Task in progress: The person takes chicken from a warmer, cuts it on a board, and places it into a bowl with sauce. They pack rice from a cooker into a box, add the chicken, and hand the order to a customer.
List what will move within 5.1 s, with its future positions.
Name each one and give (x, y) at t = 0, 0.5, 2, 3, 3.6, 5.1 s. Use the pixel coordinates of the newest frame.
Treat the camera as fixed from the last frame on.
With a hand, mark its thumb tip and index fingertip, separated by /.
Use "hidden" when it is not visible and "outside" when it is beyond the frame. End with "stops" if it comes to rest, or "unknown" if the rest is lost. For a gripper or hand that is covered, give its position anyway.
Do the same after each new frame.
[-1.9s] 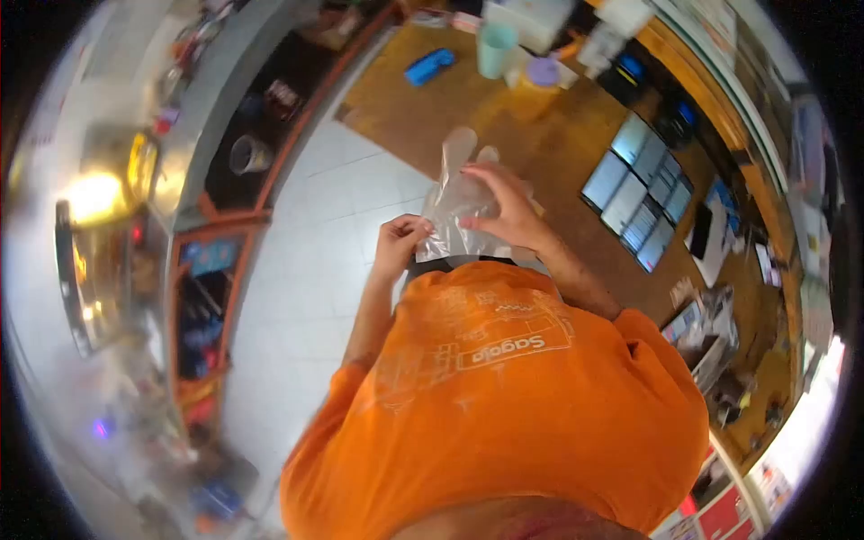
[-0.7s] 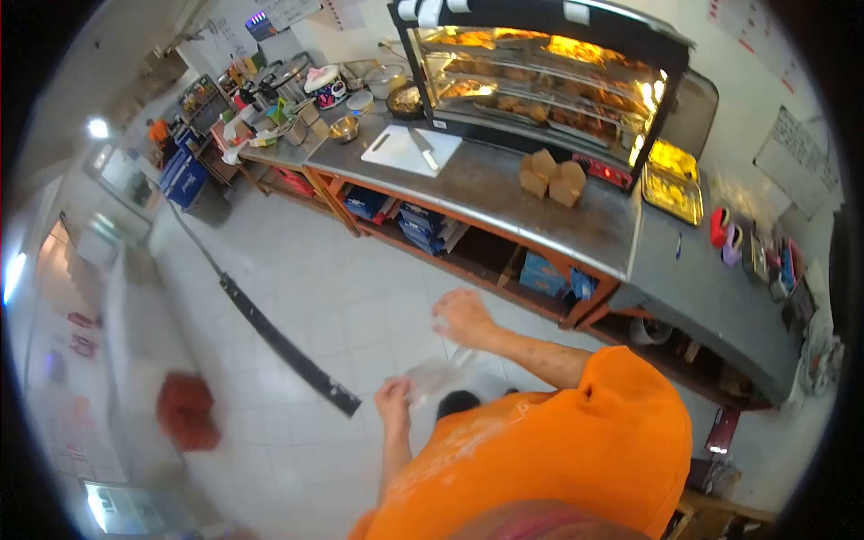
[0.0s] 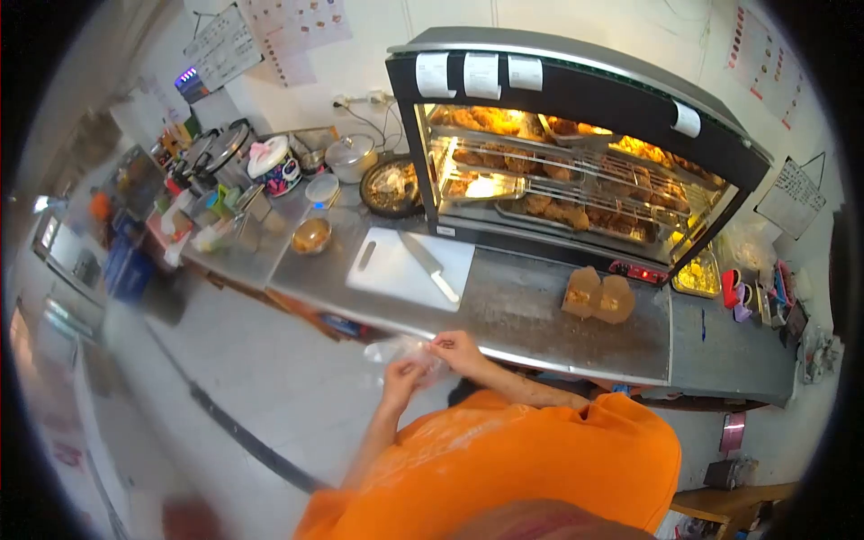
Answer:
left hand: (423, 366)/(426, 362) (402, 298)/(398, 298) (378, 247)/(375, 235) (425, 276)/(427, 283) (469, 299)/(464, 297) (529, 209)/(514, 169)
right hand: (427, 348)/(429, 351) (408, 279)/(407, 278) (401, 279)/(401, 281) (438, 292)/(445, 293) (472, 279)/(468, 266) (448, 171)/(448, 157)

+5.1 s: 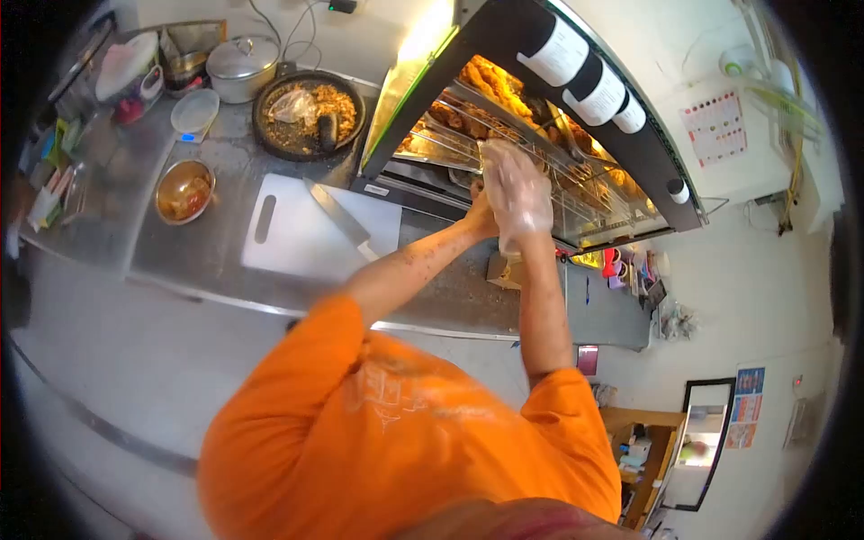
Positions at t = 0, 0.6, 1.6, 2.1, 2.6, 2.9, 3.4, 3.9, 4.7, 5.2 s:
left hand: (527, 212)/(512, 157) (340, 294)/(336, 266) (530, 77)/(524, 33) (447, 113)/(431, 74) (285, 285)/(275, 273) (259, 280)/(250, 270) (271, 254)/(266, 243) (260, 271)/(254, 261) (282, 269)/(279, 260) (284, 265)/(279, 257)
right hand: (493, 169)/(496, 149) (563, 117)/(573, 111) (544, 133)/(549, 128) (555, 122)/(556, 122) (529, 90)/(538, 77) (532, 103)/(540, 93) (555, 107)/(567, 101) (556, 97)/(570, 96) (566, 117)/(581, 116) (566, 125)/(582, 123)

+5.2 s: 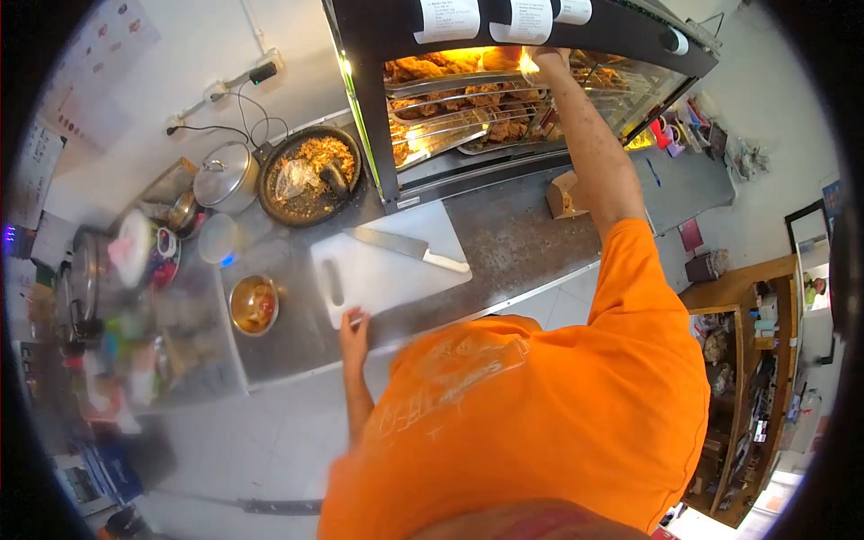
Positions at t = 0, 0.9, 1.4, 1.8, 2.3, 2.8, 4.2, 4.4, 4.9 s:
fried chicken fillet: hidden (491, 54) (419, 246) (378, 282) stops
white-handled kitchen knife: (409, 248) (409, 248) (409, 248) (409, 248) (400, 251) (382, 295) (401, 262) (395, 253) (427, 244)
white cutting board: (390, 262) (388, 262) (385, 273) (381, 277) stops
left hand: (367, 315)/(360, 309) (335, 289)/(320, 290) (333, 315)/(323, 310) (335, 323)/(323, 318) (312, 289)/(309, 287) (355, 255)/(351, 253) (375, 222)/(375, 231) (369, 213)/(372, 224) (333, 365)/(338, 369)
right hand: (526, 40)/(540, 27) (513, 64)/(527, 47) (413, 234)/(414, 228) (382, 300)/(370, 282) (421, 266)/(419, 261) (405, 302)/(403, 294) (424, 269)/(420, 259) (414, 254)/(414, 250) (391, 256)/(382, 248)

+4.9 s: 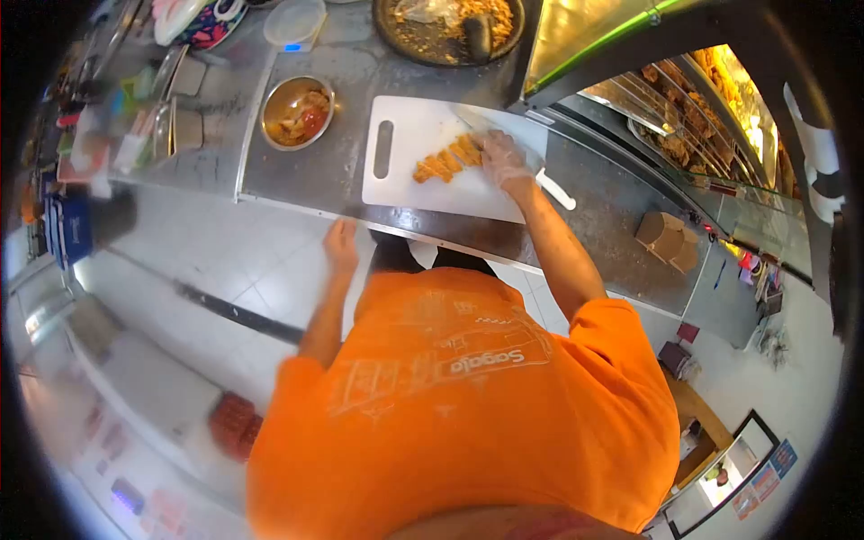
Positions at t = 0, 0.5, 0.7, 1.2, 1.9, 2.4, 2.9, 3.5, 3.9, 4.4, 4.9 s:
left hand: (350, 225)/(352, 231) (249, 307)/(255, 306) (210, 280)/(210, 266) (101, 222)/(100, 217) (44, 151)/(44, 148) (60, 182)/(62, 179) (50, 188)/(51, 184) (68, 97)/(70, 89) (77, 89)/(82, 83) (91, 75)/(95, 69) (94, 76)/(99, 72)
right hand: (483, 152)/(479, 138) (472, 129)/(477, 118) (290, 141)/(305, 106) (57, 190)/(64, 174) (64, 155)/(68, 152) (76, 165)/(79, 160) (48, 146)/(52, 145) (81, 68)/(87, 62) (88, 75)/(95, 70) (97, 68)/(99, 65) (81, 79)/(84, 78)

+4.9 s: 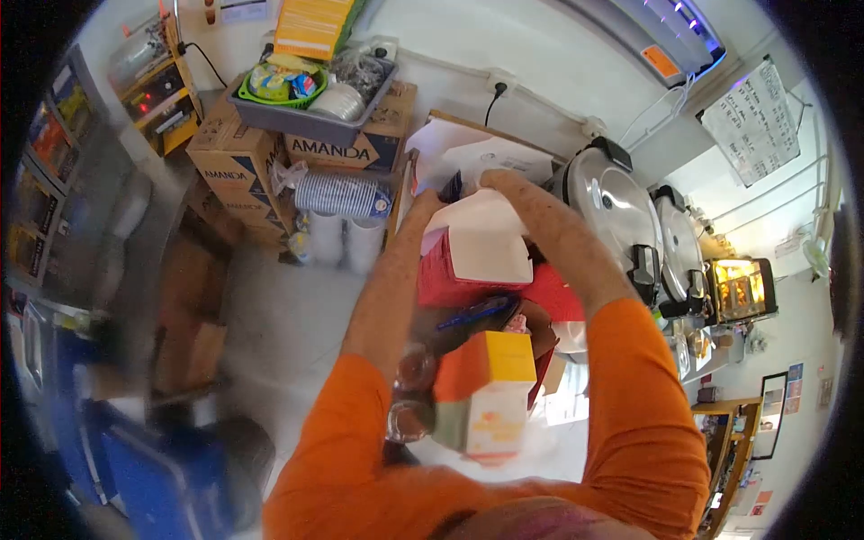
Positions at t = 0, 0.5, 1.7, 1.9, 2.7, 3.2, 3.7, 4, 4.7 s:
dark blue takeaway box: (459, 184) (453, 189) (675, 305) (645, 411) (683, 496) (721, 439) (715, 390) (697, 383) (680, 389)
lidded steel food pan: (671, 356) (671, 356) (671, 356) (671, 356) (671, 356) (671, 356) (671, 356) (671, 355) (668, 309)
left hand: (454, 208)/(442, 202) (453, 210)/(443, 208) (470, 194)/(461, 162) (603, 484)/(667, 408) (670, 512)/(702, 485) (708, 439)/(731, 412) (715, 403)/(725, 373) (676, 364)/(665, 359) (670, 316)/(666, 310)
right hand: (457, 189)/(457, 194) (463, 208)/(455, 204) (636, 349)/(642, 316) (618, 449)/(619, 426) (682, 499)/(675, 500) (724, 451)/(721, 450) (716, 389)/(712, 388) (705, 386)/(703, 384) (689, 387)/(687, 387)

